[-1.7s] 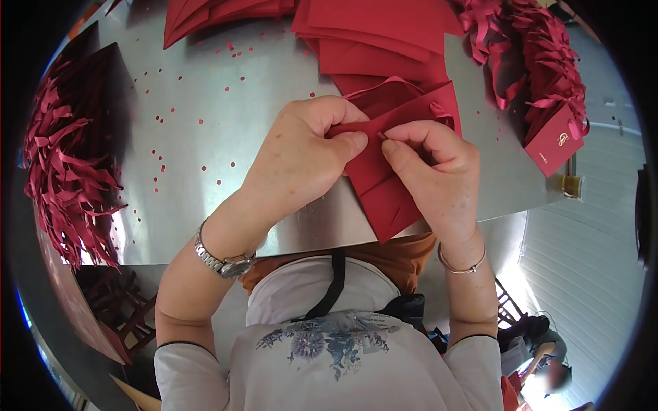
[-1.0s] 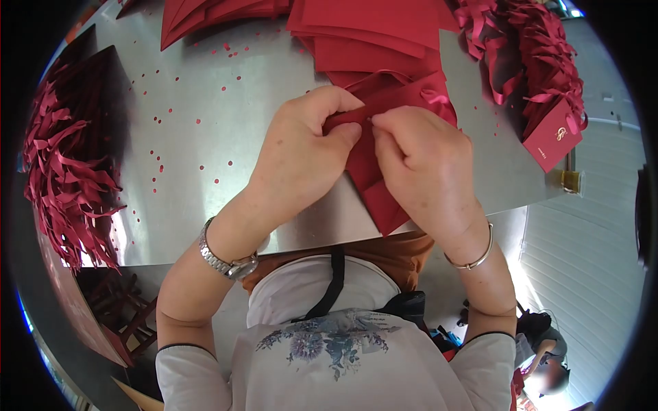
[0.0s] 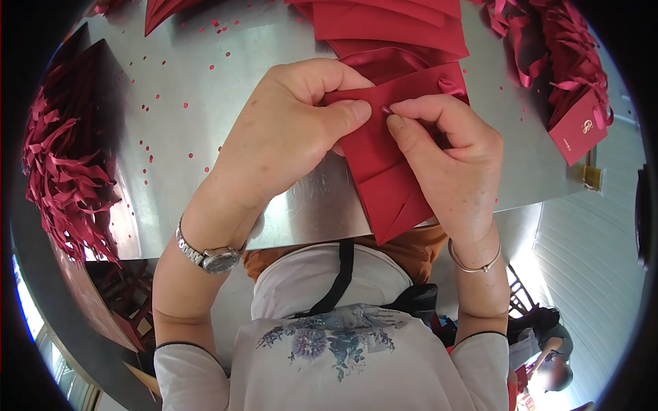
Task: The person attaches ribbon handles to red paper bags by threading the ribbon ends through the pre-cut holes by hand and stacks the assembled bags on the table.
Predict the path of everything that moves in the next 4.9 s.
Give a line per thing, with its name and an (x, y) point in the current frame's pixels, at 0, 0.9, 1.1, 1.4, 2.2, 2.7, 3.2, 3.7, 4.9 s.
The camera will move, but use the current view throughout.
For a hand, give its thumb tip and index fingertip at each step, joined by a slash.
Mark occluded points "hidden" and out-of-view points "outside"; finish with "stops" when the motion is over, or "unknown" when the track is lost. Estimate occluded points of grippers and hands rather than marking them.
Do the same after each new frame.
red paper bag with gold logo: (391, 156) (463, 103) (408, 165) (392, 155) (405, 183) (408, 167) (401, 167) (382, 175) (412, 170)
pink satin ribbon: (448, 87) (443, 73) (427, 162) (457, 73) (415, 93) (438, 89) (473, 95) (454, 84) (473, 108)
left hand: (357, 111)/(370, 91) (361, 116)/(375, 97) (359, 118)/(376, 89) (366, 116)/(380, 83) (382, 129)/(392, 112) (371, 124)/(384, 93) (374, 122)/(382, 104) (366, 124)/(368, 100) (384, 113)/(388, 102)
right hand: (397, 121)/(399, 110) (390, 127)/(397, 118) (399, 108)/(403, 106) (400, 104)/(404, 100) (429, 109)/(438, 105) (443, 115)/(447, 107) (413, 124)/(414, 119) (405, 114)/(404, 108) (419, 137)/(422, 125)

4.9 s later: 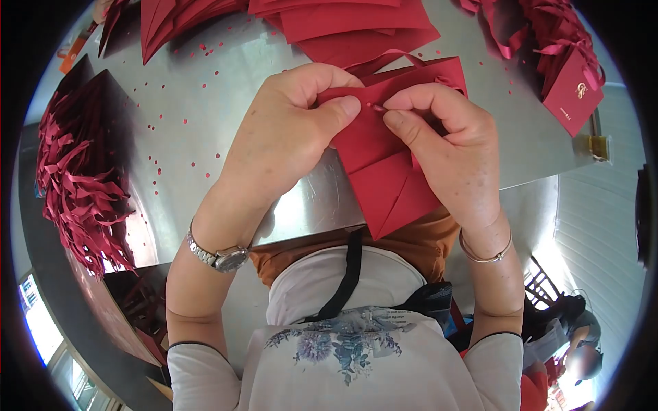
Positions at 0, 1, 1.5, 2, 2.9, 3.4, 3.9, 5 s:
red paper bag with gold logo: (391, 152) (377, 160) (469, 103) (408, 120) (389, 130) (388, 131) (395, 147) (318, 146)
pink satin ribbon: (442, 81) (451, 82) (451, 92) (417, 118) (338, 112) (343, 105) (277, 88) (277, 88)
pink satin ribbon: (508, 52) (508, 52) (508, 52) (508, 52) (508, 52) (508, 52) (508, 52) (523, 48)
left hand: (353, 101)/(359, 92) (351, 100)/(367, 93) (358, 110)/(369, 98) (303, 79)/(309, 72) (284, 39)/(281, 36) (256, 85)/(255, 71) (378, 102)/(408, 78) (266, 110)/(244, 90)
right hand: (389, 117)/(391, 106) (378, 113)/(384, 92) (380, 140)/(391, 109) (403, 189)/(468, 108) (402, 200)/(428, 132) (399, 200)/(425, 134) (488, 132)/(502, 95) (473, 40)/(475, 44)

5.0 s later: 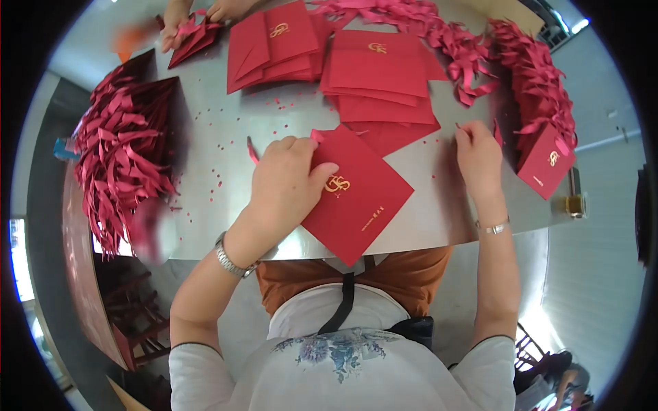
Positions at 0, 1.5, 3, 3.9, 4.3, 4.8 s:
red paper bag with gold logo: (352, 195) (354, 216) (370, 223) (363, 218) (355, 218) (362, 216)
pink satin ribbon: (498, 134) (440, 154) (410, 198) (421, 204) (354, 224) (370, 219)
left hand: (324, 164)/(311, 146) (346, 171)/(352, 162) (323, 206)/(320, 192) (320, 190)/(316, 180) (334, 185)/(333, 171) (334, 188)/(336, 181)
right hand: (462, 131)/(464, 133) (363, 163)/(367, 150) (476, 187)/(464, 173) (506, 224)/(502, 201) (355, 205)/(359, 182) (374, 196)/(370, 175)

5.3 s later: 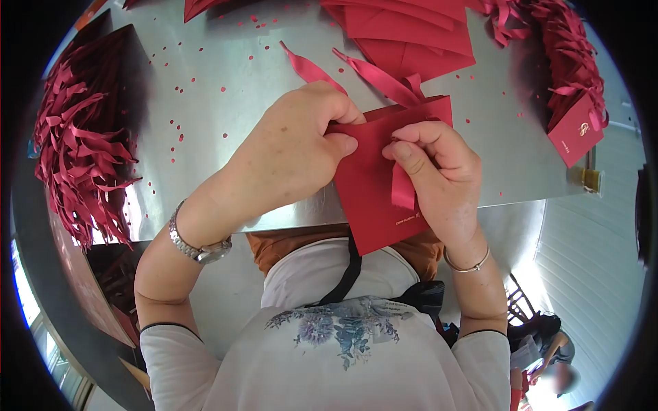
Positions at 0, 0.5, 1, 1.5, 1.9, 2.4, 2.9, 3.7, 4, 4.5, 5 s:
red paper bag with gold logo: (386, 177) (376, 179) (378, 176) (395, 180) (391, 182) (392, 182) (390, 183) (386, 183) (386, 186) (417, 204) (454, 165)
pink satin ribbon: (402, 190) (384, 194) (389, 184) (397, 197) (392, 190) (393, 188) (401, 194) (392, 194) (395, 186) (445, 96) (454, 137)
left hand: (341, 143)/(345, 124) (343, 138)/(346, 122) (349, 152)/(353, 123) (376, 138)/(378, 122) (376, 135)/(380, 121) (373, 134)/(375, 119) (367, 133)/(376, 114) (373, 133)/(379, 121) (370, 132)/(375, 122) (379, 135)/(372, 135) (348, 142)/(353, 136)
right hand: (392, 147)/(395, 140) (375, 148)/(384, 135) (388, 139)/(400, 126) (403, 151)/(406, 148) (400, 137)/(405, 134) (397, 139)/(400, 133) (407, 142)/(406, 137) (396, 138)/(397, 135) (396, 131)/(400, 123) (377, 157)/(403, 141) (379, 182)/(389, 139)

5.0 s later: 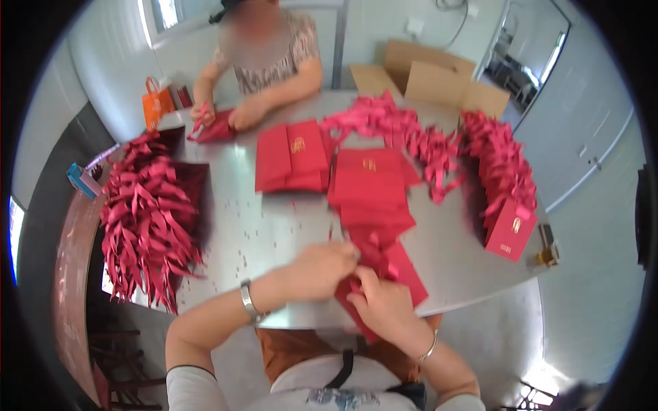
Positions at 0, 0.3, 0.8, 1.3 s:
red paper bag with gold logo: (391, 283) (371, 277) (369, 278) hidden
pink satin ribbon: (370, 253) (370, 253) (370, 253) (347, 240)
pink satin ribbon: (389, 269) (356, 292) (359, 281) (356, 265)
left hand: (339, 277)/(341, 275) (322, 274)/(330, 269) (307, 247)/(313, 240) (333, 233)/(338, 227)
right hand: (353, 295)/(356, 274) (375, 311)/(369, 297) (377, 310)/(397, 271) unknown

